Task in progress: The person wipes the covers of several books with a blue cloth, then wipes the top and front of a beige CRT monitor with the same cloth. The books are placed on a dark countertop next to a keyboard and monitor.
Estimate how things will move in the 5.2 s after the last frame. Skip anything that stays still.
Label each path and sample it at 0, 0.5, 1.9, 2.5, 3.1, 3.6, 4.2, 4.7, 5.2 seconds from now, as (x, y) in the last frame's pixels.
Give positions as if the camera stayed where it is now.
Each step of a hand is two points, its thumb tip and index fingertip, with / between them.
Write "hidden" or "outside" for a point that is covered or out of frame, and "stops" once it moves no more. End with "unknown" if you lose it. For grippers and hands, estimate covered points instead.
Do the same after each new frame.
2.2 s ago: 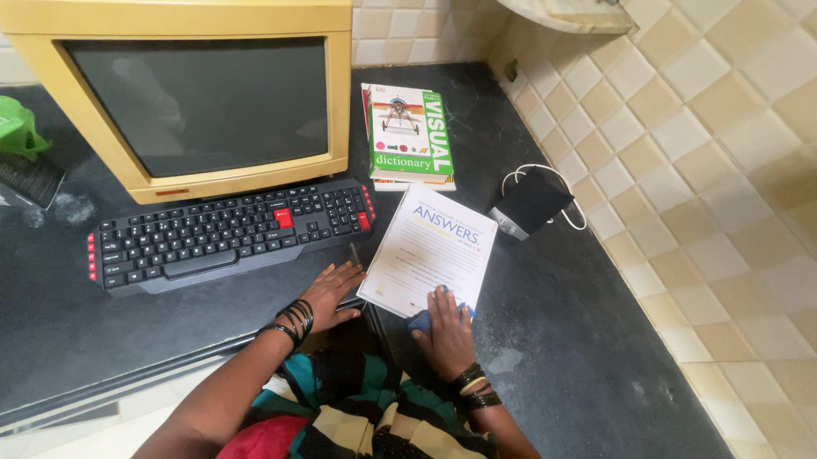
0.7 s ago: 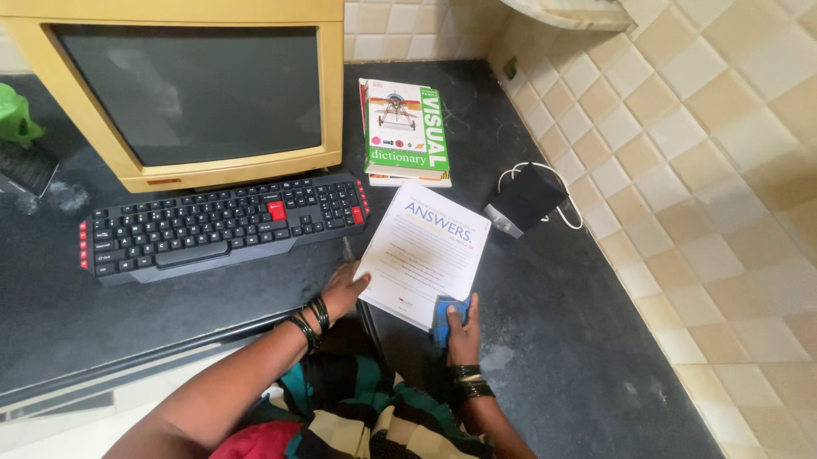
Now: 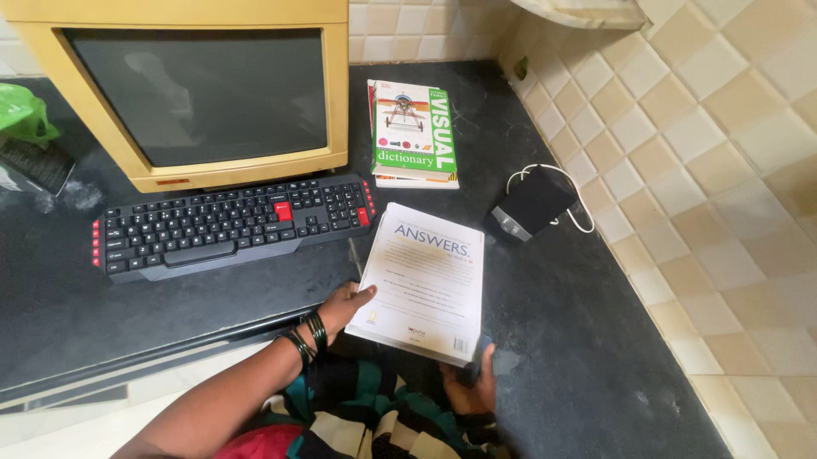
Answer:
white ANSWERS book: (421, 280) (427, 285) (420, 128) (417, 114) (414, 108) stops
blue cloth: hidden hidden (461, 186) (430, 180) (420, 175) (433, 219) (419, 234) (415, 238) (351, 120)
left hand: (375, 289)/(375, 298) (383, 304)/(378, 307) (330, 296)/(325, 270) (332, 298)/(327, 272) (332, 299)/(328, 272) (330, 300)/(328, 275) (296, 322)/(296, 279) (260, 301)/(256, 282) (20, 151)/(9, 123)
right hand: (493, 346)/(462, 331) (446, 342)/(431, 324) (442, 167)/(439, 157) (406, 174)/(408, 180) (399, 165)/(406, 179) (426, 224)/(443, 200) (420, 227)/(413, 228) (422, 232)/(417, 224) (366, 121)/(363, 105)

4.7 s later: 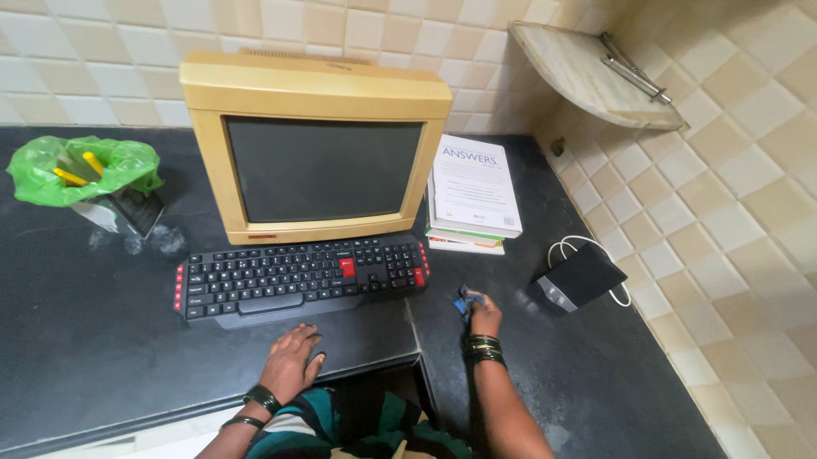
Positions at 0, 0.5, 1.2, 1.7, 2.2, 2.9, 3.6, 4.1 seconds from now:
blue cloth: (466, 302) (432, 199) (229, 75) (268, 82) (254, 80) (283, 79) (291, 86) (381, 84)
left hand: (321, 360)/(319, 340) (177, 225)/(172, 201) (237, 130)/(205, 71) (244, 129)/(222, 74) (232, 121)/(208, 63) (220, 111)/(164, 43) (230, 114)/(210, 65) (234, 109)/(214, 72)
right hand: (473, 297)/(468, 289) (445, 200)/(445, 187) (194, 121)/(223, 66) (245, 105)/(273, 61) (224, 108)/(246, 62) (258, 104)/(274, 64) (278, 97)/(292, 67) (365, 85)/(385, 71)

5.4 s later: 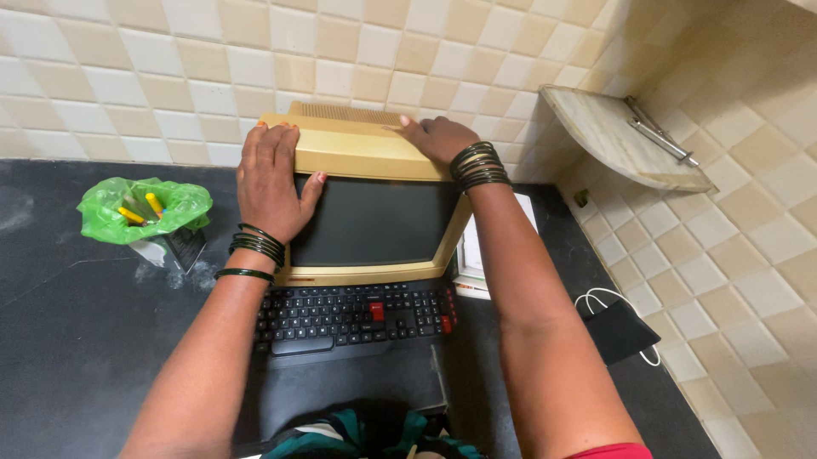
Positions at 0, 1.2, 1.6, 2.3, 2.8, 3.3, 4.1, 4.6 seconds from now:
blue cloth: hidden (432, 147) hidden hidden (453, 246) (486, 191) hidden hidden
right hand: (402, 121)/(422, 136) (424, 146)/(436, 133) (467, 143)/(475, 133) (492, 189)/(465, 183) (475, 226)/(451, 221) (512, 183)/(479, 167) (499, 184)/(466, 177) (473, 233)/(449, 226)

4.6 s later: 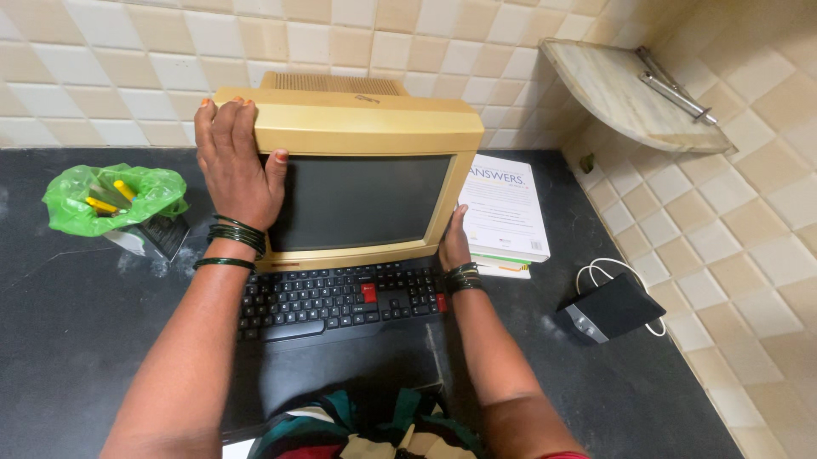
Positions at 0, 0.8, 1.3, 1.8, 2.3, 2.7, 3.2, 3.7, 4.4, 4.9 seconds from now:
blue cloth: hidden (442, 234) (467, 181) (483, 124) (464, 175) (452, 210) (439, 246) (463, 191) (457, 206) (453, 215)
right hand: (466, 206)/(443, 198) (468, 216)/(444, 207) (495, 165)/(472, 145) (508, 124)/(466, 106) (479, 180)/(447, 177) (460, 217)/(443, 213) (462, 223)/(442, 217) (494, 179)/(473, 151) (477, 183)/(446, 177) (477, 196)/(453, 181)

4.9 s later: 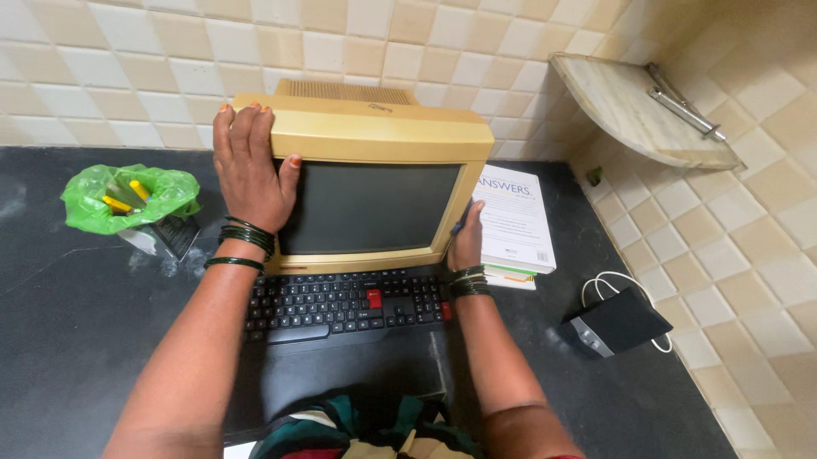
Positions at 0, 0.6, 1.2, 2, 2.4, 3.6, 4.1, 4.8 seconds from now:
blue cloth: (461, 222) (397, 127) (350, 112) (323, 105) (274, 98) (293, 91) (371, 95) (259, 84)
left hand: (299, 152)/(267, 110) (300, 152)/(266, 111) (364, 158)/(355, 108) (360, 140)/(330, 97) (320, 130)/(280, 98) (319, 91)/(284, 106) (398, 105)/(357, 115) (257, 103)/(245, 77)
right hand: (485, 203)/(461, 189) (381, 135)/(398, 107) (395, 70)/(393, 22) (405, 319)/(416, 284) (406, 326)/(417, 294) (407, 325)/(429, 289) stops

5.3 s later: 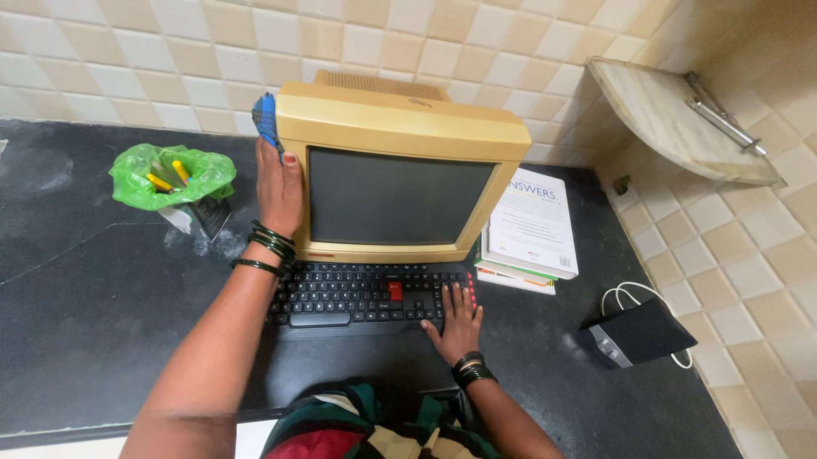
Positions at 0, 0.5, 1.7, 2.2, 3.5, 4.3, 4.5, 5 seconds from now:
blue cloth: (267, 121) (279, 153) hidden (271, 105) (274, 131) (284, 200) (287, 222) (283, 152)
left hand: (288, 157)/(273, 122) (293, 189)/(270, 149) (258, 156)/(292, 142) (245, 105)/(287, 84) (269, 177)/(266, 122) (302, 229)/(275, 191) (307, 246)/(278, 213) (323, 201)/(275, 152)

